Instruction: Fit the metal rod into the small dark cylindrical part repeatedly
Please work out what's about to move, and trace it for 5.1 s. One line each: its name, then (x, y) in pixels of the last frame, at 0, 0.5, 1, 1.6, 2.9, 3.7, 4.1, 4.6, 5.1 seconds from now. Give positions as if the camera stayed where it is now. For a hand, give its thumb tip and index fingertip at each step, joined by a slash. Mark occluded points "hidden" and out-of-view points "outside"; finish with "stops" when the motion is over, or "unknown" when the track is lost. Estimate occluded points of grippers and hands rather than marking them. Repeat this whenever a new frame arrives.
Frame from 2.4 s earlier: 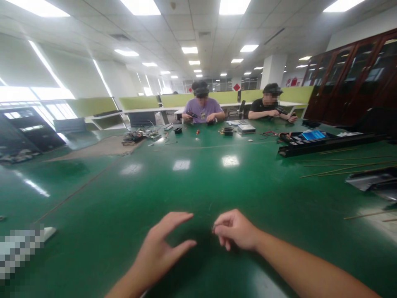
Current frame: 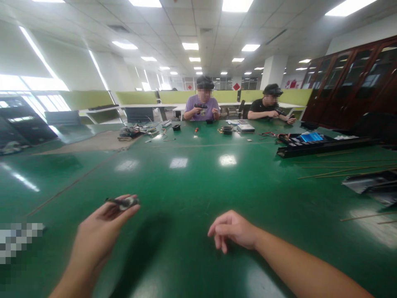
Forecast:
small cylindrical part with metal rod: hidden (198, 212) (207, 218) (209, 220) (208, 219) (208, 218) stops
right hand: (215, 228)/(210, 237) (218, 223)/(216, 208) (215, 228)/(212, 215) (215, 226)/(211, 218) (214, 222)/(213, 221) (215, 222)/(213, 221) (216, 222)/(214, 221) stops

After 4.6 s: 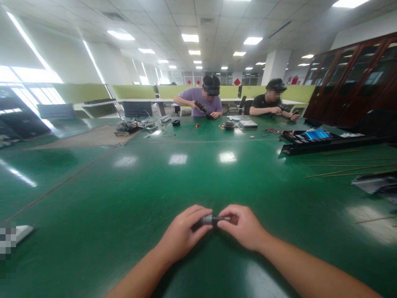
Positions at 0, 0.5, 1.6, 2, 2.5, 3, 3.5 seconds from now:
small cylindrical part with metal rod: (210, 219) (209, 218) (207, 216) (207, 216) (206, 215) stops
left hand: (209, 226)/(214, 214) (208, 225)/(212, 213) (205, 223)/(210, 210) (205, 222)/(210, 209) (204, 220)/(209, 209) (203, 219)/(207, 208) (202, 217)/(206, 207)
right hand: (219, 223)/(218, 221) (220, 221)/(219, 220) (223, 218)/(222, 218) stops

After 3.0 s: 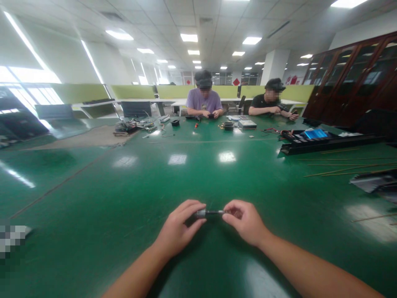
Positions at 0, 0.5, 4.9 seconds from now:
left hand: (202, 219)/(206, 208) (201, 217)/(205, 206) (159, 204)/(153, 195)
right hand: (224, 216)/(224, 215) (224, 216)/(224, 215) (216, 223)/(213, 222)

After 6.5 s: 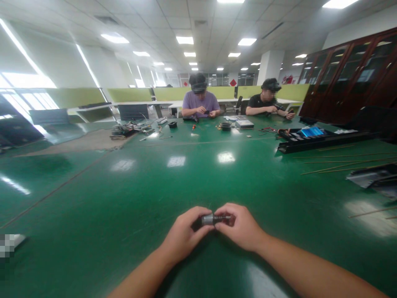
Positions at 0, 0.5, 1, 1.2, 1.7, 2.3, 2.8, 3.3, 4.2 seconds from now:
right hand: (218, 226)/(214, 219) (217, 225)/(214, 221) (217, 224)/(214, 222) (217, 224)/(214, 222) (218, 223)/(215, 221) (218, 222)/(216, 221) (218, 220)/(216, 221) (218, 218)/(217, 219) (219, 216)/(219, 215)

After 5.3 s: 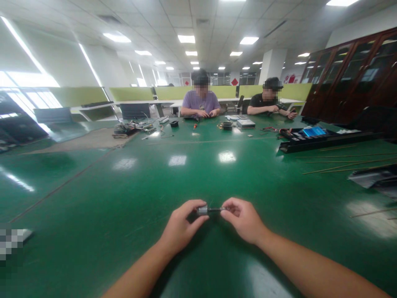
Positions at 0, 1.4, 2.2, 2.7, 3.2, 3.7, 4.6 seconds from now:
small cylindrical part with metal rod: (206, 210) (205, 209) (193, 199) (130, 225) hidden hidden hidden
left hand: (205, 216)/(206, 205) (204, 215)/(205, 204) (199, 204)/(194, 194) (139, 232)/(134, 222) unknown
right hand: (222, 212)/(222, 211) (224, 212)/(223, 210) (229, 199)/(228, 212) (225, 201)/(225, 216) (223, 206)/(224, 214) (220, 219)/(215, 222) (221, 213)/(214, 222)

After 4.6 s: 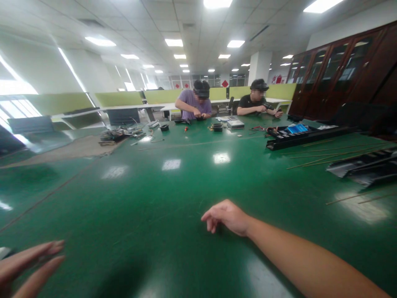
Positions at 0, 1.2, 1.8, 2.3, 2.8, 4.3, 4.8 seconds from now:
small cylindrical part with metal rod: hidden hidden hidden (164, 209) (195, 211) (200, 221) (200, 221)
right hand: (208, 212)/(203, 222) (209, 217)/(203, 223) (208, 220)/(202, 223) (208, 218)/(205, 217) (214, 222)/(208, 201) (206, 226)/(204, 223) (206, 225)/(204, 223)

